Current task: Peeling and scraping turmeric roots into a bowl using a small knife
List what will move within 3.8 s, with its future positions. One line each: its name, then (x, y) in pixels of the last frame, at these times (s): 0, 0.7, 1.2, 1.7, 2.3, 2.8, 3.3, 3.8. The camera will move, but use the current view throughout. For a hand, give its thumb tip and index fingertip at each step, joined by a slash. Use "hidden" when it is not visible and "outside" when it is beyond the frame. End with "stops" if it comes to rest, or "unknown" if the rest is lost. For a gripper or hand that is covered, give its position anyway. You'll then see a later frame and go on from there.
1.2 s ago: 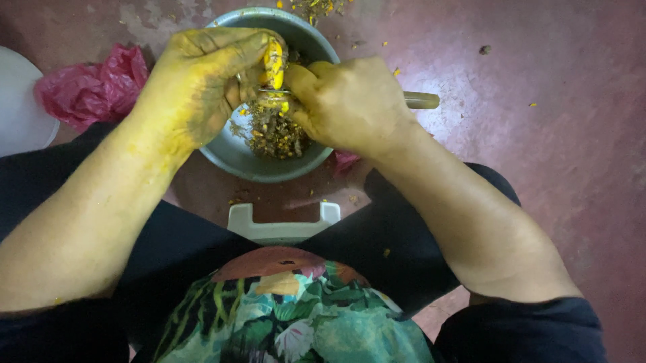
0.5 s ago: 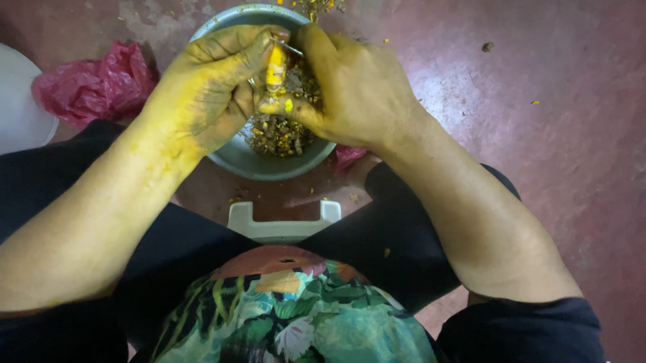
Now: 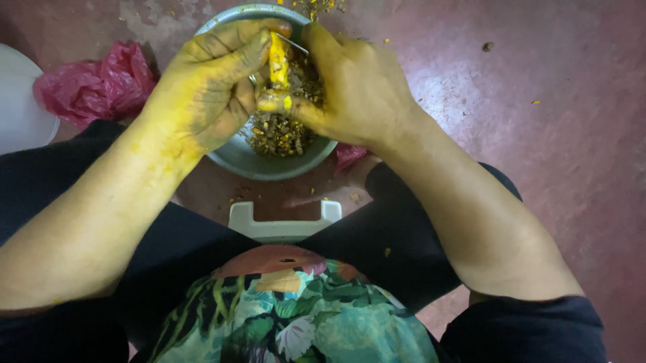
peeled yellow turmeric root: (279, 61) (276, 62) (272, 66) (278, 54) (278, 54) (275, 57) (273, 59) (262, 34)
small wooden-handled knife: (297, 46) (281, 85) (278, 90) (296, 63) (296, 68) (289, 55) (291, 61) (431, 121)
left hand: (263, 44)/(279, 31) (269, 41)/(277, 36) (271, 37)/(263, 46) (270, 43)/(281, 27) (264, 33)/(261, 38) (263, 34)/(272, 28) (263, 33)/(271, 34) (245, 13)/(235, 8)
right hand: (265, 107)/(306, 41) (287, 102)/(304, 77) (282, 102)/(301, 81) (282, 101)/(297, 57) (293, 88)/(310, 79) (270, 98)/(304, 50) (281, 90)/(305, 49) (283, 116)/(319, 102)

